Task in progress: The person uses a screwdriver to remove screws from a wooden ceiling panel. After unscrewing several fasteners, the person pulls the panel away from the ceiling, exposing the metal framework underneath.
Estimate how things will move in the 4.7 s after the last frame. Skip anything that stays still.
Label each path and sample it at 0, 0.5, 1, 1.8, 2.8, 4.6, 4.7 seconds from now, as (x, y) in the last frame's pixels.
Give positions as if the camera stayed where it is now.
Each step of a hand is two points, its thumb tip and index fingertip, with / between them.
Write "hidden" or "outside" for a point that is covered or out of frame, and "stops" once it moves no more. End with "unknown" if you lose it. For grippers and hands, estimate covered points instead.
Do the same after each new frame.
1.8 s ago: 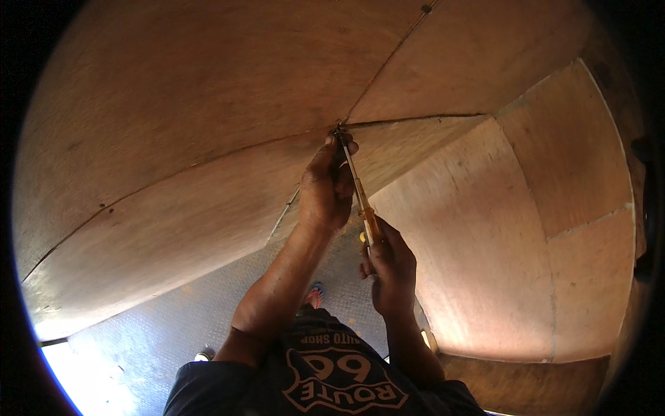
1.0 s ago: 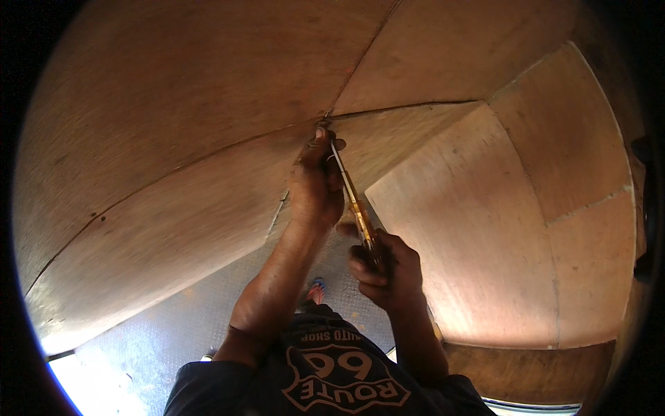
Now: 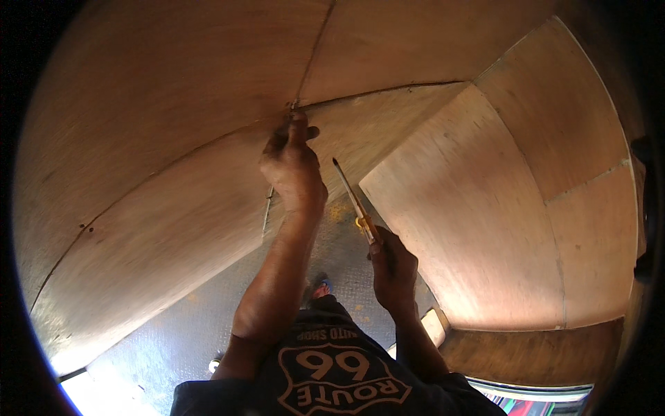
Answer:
yellow-handled screwdriver: (365, 218) (381, 238) (403, 227) (417, 210) (424, 138) (433, 141) (433, 141)
left hand: (300, 114)/(304, 122) (287, 118)/(287, 120) (261, 122)/(260, 125) (281, 171)/(288, 162) (396, 99)/(401, 98) (410, 106)/(417, 109) (410, 106)/(417, 109)
right hand: (372, 247)/(375, 230) (394, 253)/(390, 241) (416, 238)/(409, 232) (427, 220)/(419, 216) (435, 152)/(430, 142) (451, 166)/(449, 156) (449, 165)/(453, 153)

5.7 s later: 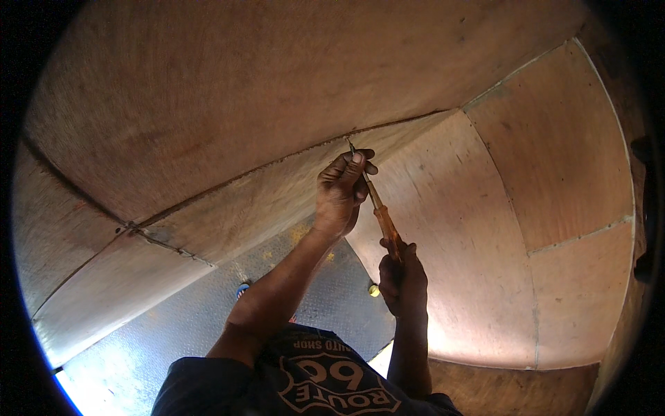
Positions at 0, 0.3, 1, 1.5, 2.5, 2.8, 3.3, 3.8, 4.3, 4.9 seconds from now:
yellow-handled screwdriver: (380, 211) (387, 208) (391, 208) (389, 211) (391, 210) (382, 214) (366, 278) (310, 219) (252, 212) (246, 197)
left hand: (358, 154)/(370, 154) (357, 150)/(368, 151) (356, 149)/(365, 146) (356, 156)/(362, 154) (345, 140)/(355, 143) (342, 138)/(354, 143) (340, 210)/(352, 215) (252, 272)/(267, 274) (228, 280)/(239, 279) (174, 254)/(180, 243)
right hand: (395, 250)/(387, 244) (421, 245)/(401, 237) (398, 245)/(417, 231) (404, 242)/(409, 229) (397, 242)/(411, 228) (385, 244)/(392, 226) (368, 301)/(372, 286) (311, 199)/(305, 163) (270, 193)/(250, 165) (266, 188)/(249, 159)

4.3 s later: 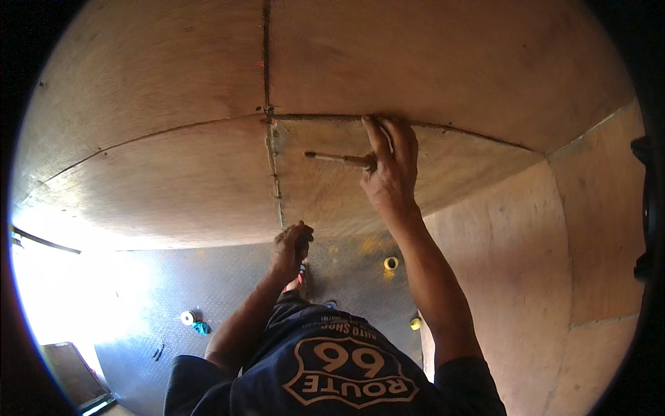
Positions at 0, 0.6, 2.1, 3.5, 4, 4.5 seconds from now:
yellow-handled screwdriver: (353, 161) (353, 146) (447, 157) (478, 137) (484, 181) (553, 257)
plywood panel: (353, 182) (353, 182) (353, 182) (438, 183) (436, 207) (451, 235)
left hand: (300, 228)/(310, 231) (264, 186)/(272, 181) (381, 163)/(388, 140) (411, 129)/(415, 112) (420, 155)/(414, 137) (405, 194)/(408, 188)
right hand: (371, 156)/(366, 120) (370, 148)/(366, 116) (446, 154)/(467, 126) (482, 142)/(484, 138) (489, 189)/(492, 176) (541, 251)/(545, 234)

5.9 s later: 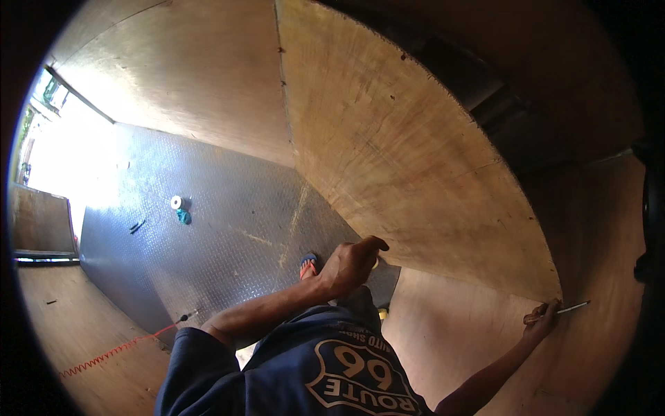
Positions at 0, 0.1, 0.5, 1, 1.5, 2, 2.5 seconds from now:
yellow-handled screwdriver: (551, 314) (549, 316) (537, 343) outside outside (377, 364) (412, 302)
plywood panel: (400, 166) (401, 165) (433, 206) (412, 328) (312, 369) (213, 232) (179, 179)
left hand: (374, 251)/(383, 245) (363, 251)/(372, 245) (357, 262)/(363, 255) (375, 355)/(376, 324) (233, 359)/(223, 347) (78, 289)/(74, 296) (51, 245)/(52, 245)
right hand: (557, 298)/(550, 303) (557, 300)/(550, 307) (535, 327)/(534, 327) outside/(442, 407) outside (357, 333)/(357, 325) (403, 312)/(412, 312)

